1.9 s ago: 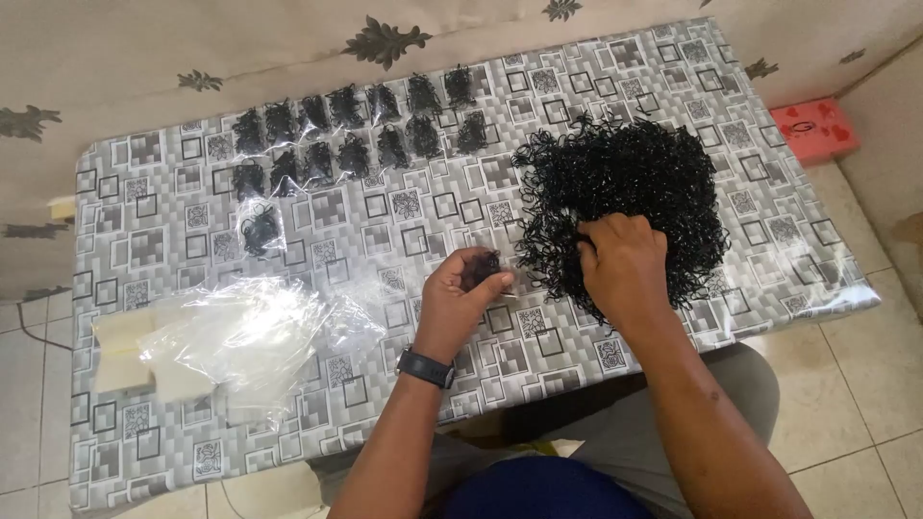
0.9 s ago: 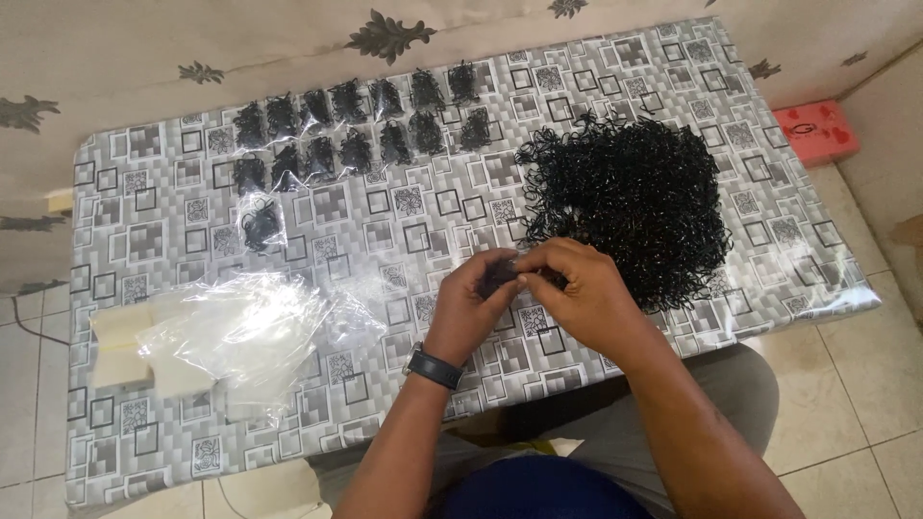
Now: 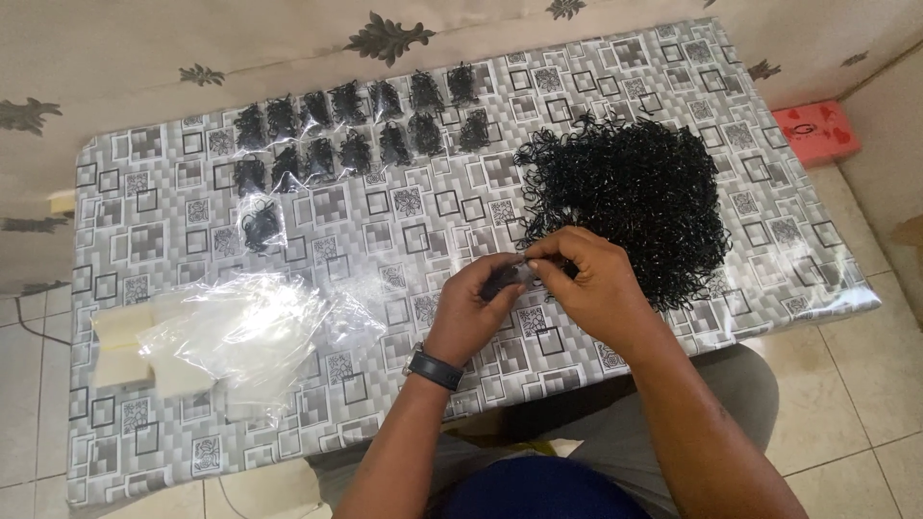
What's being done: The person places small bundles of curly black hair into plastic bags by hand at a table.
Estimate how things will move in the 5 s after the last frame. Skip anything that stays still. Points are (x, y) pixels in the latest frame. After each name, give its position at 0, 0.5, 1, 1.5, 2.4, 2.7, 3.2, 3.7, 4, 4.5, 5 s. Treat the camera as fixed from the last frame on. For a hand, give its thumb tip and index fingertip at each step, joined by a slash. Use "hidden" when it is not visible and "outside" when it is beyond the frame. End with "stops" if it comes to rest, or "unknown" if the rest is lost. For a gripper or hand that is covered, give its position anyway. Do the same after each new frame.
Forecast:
small clear plastic bag of black hair: (508, 275) (505, 277) (506, 277) (509, 276) (499, 274) (498, 274) (495, 270) (485, 267) (482, 263) (499, 273) (509, 274)
left hand: (522, 286)/(521, 257) (519, 286)/(520, 257) (521, 287)/(520, 257) (526, 290)/(519, 256) (523, 282)/(510, 248) (519, 284)/(509, 247) (516, 279)/(504, 244) (495, 273)/(490, 245) (490, 272)/(485, 250) (510, 289)/(506, 263) (511, 285)/(508, 261)
right hand: (537, 263)/(528, 257) (538, 268)/(527, 263) (536, 264)/(524, 260) (537, 256)/(526, 253) (521, 284)/(530, 247) (537, 273)/(533, 262) (537, 282)/(520, 267) (541, 276)/(538, 262) (541, 276)/(531, 274) (537, 249)/(529, 241) (535, 254)/(526, 253)

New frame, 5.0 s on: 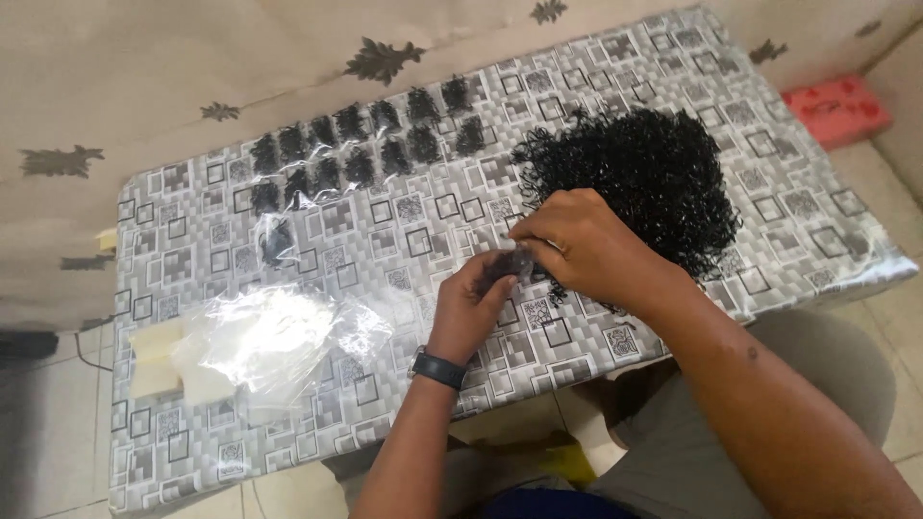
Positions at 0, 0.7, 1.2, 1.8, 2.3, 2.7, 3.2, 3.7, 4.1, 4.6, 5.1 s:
small clear plastic bag of black hair: (505, 267) (484, 256) (494, 263) (510, 274) (512, 270) (465, 249) (304, 222) (302, 227) stops
left hand: (510, 279)/(506, 256) (487, 265)/(484, 250) (505, 275)/(493, 252) (525, 290)/(520, 259) (519, 285)/(512, 252) (472, 256)/(463, 239) (305, 227)/(278, 219) (362, 246)/(329, 233) (362, 247)/(321, 224) (315, 246)/(267, 245) (342, 320)/(310, 297)
right hand: (526, 243)/(518, 242) (543, 281)/(538, 260) (557, 272)/(546, 265) (529, 253)/(519, 251) (548, 246)/(520, 242) (519, 278)/(515, 247) (500, 297)/(500, 266) (496, 296)/(498, 267) (497, 295)/(500, 266) (505, 290)/(518, 257) (506, 291)/(510, 261)

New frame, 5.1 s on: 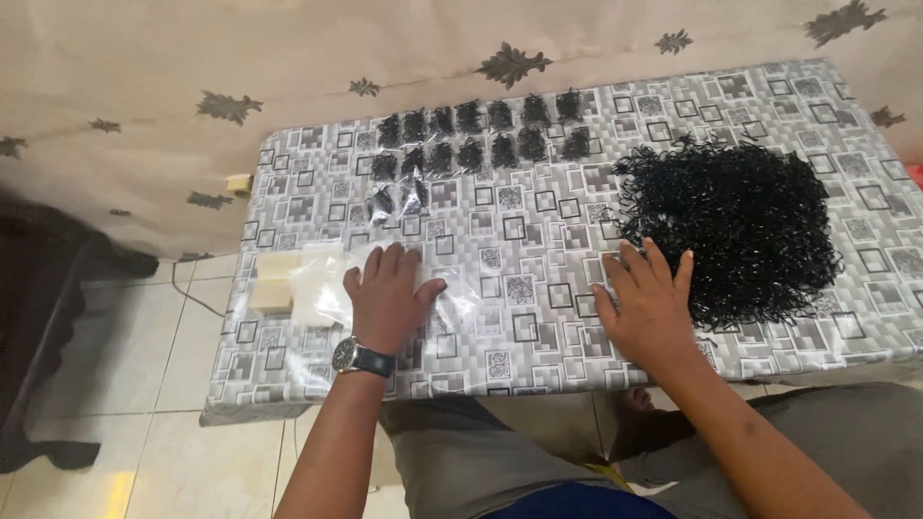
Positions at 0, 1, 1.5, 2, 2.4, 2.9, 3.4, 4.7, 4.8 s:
small clear plastic bag: (440, 300) (577, 302) (532, 281) (531, 274) (532, 277) (556, 287) (553, 282) (563, 300) (562, 301)
left hand: (441, 280)/(416, 256) (578, 307)/(578, 295) (539, 293)/(539, 269) (530, 282)/(532, 263) (531, 286)/(543, 268) (561, 310)/(567, 264) (548, 296)/(535, 261) (561, 298)/(555, 280) (561, 298)/(555, 279)
right hand: (596, 286)/(605, 259) (587, 304)/(580, 288) (609, 383)/(575, 351) (590, 253)/(588, 228) (610, 240)/(634, 219) (567, 287)/(562, 272) (567, 312)/(575, 266) (585, 296)/(592, 300) (585, 298)/(591, 302)

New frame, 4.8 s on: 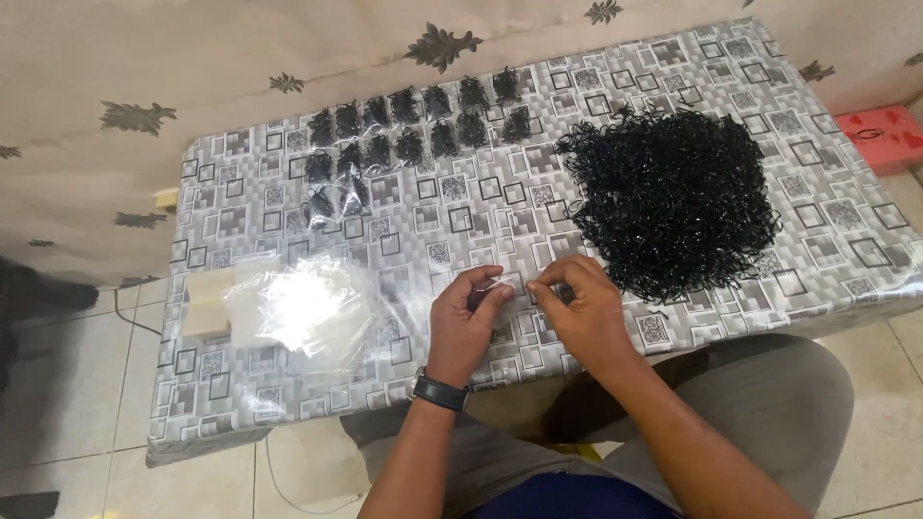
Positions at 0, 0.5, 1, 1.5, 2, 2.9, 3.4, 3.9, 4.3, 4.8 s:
small clear plastic bag: (509, 291) (506, 289) (512, 286) (515, 264) (517, 262) (523, 266) (523, 264) (521, 261) stops
small tuft of curly black hair: hidden hidden hidden hidden (568, 234) (541, 242) (537, 241) (540, 243) (542, 239) hidden
left hand: (507, 289)/(500, 269) (501, 288)/(492, 261) (534, 307)/(507, 244) (538, 270)/(518, 226) (541, 272)/(519, 230) (545, 283)/(526, 235) (545, 286)/(525, 231) (543, 282)/(519, 228) stops
right hand: (532, 285)/(539, 288) (530, 295)/(532, 292) (534, 281)/(514, 286) (609, 245)/(622, 217) (573, 230)/(574, 219) (550, 251)/(539, 239) (545, 250)/(534, 231) (549, 239)/(541, 229) (550, 235)/(545, 227) (541, 236)/(531, 228)

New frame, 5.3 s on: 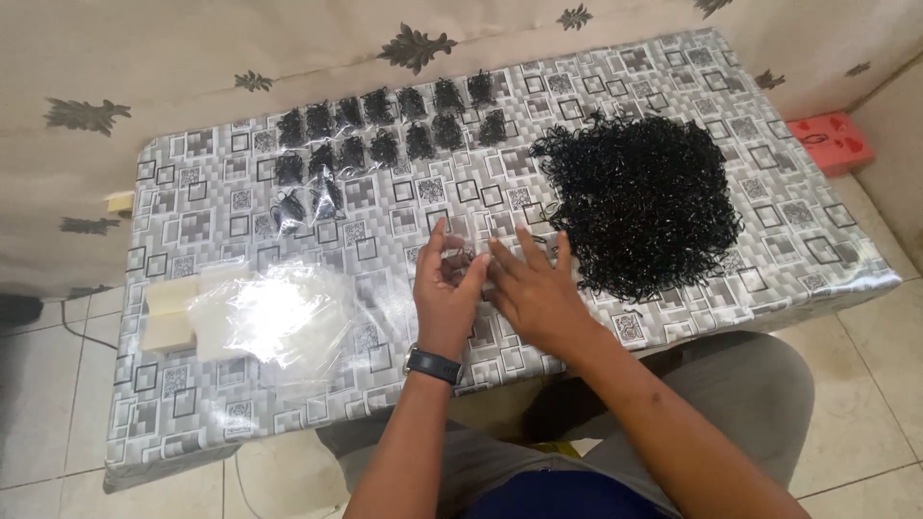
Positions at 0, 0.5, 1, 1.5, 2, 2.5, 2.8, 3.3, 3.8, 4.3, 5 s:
small clear plastic bag: (460, 259) (475, 265) (491, 270) (488, 271) (491, 271) (492, 272) (494, 271) (486, 266) (478, 268) (494, 271) (500, 272)
small tuft of curly black hair: hidden hidden hidden hidden hidden hidden hidden hidden hidden (591, 221) (519, 245)
left hand: (483, 260)/(439, 220) (505, 270)/(469, 223) (521, 283)/(495, 229) (518, 280)/(491, 227) (521, 284)/(494, 230) (520, 285)/(495, 230) (518, 285)/(495, 230) (514, 277)/(483, 226) (508, 275)/(474, 229) (522, 285)/(495, 230) (522, 288)/(500, 232)
right hand: (488, 290)/(488, 267) (591, 237)/(592, 226) (528, 236)/(520, 230) (600, 239)/(603, 221) (586, 215)/(589, 199) (522, 240)/(512, 227) (523, 237)/(513, 225) (545, 241)/(536, 227) (611, 245)/(621, 223) (594, 229)/(593, 218) (529, 244)/(519, 233)

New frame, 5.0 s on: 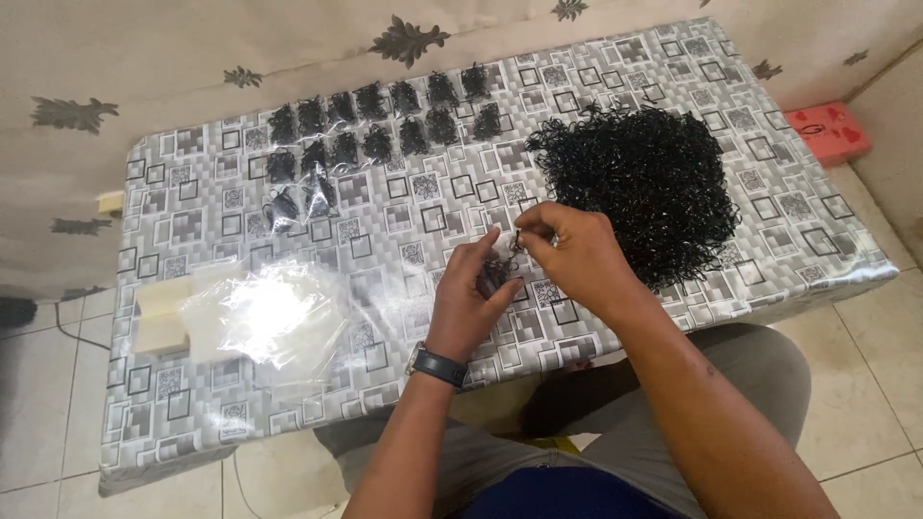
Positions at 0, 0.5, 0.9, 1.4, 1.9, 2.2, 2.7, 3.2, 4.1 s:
small clear plastic bag: (496, 268) (497, 266) (498, 262) (491, 260) (483, 263) (484, 263) (491, 269) (493, 265) (473, 257)
small tuft of curly black hair: hidden hidden hidden hidden hidden hidden (524, 231) (507, 249) hidden
left hand: (519, 284)/(496, 228) (519, 285)/(496, 227) (519, 283)/(494, 228) (506, 274)/(482, 224) (504, 269)/(497, 257) (501, 265)/(496, 254) (505, 273)/(500, 257) (511, 277)/(507, 257) (487, 256)/(481, 246)
right hand: (526, 240)/(515, 229) (528, 239)/(516, 225) (528, 229)/(514, 216) (524, 257)/(519, 221) (589, 235)/(585, 219) (586, 235)/(582, 222) (535, 235)/(528, 225) (521, 245)/(506, 238) (501, 313)/(508, 256)

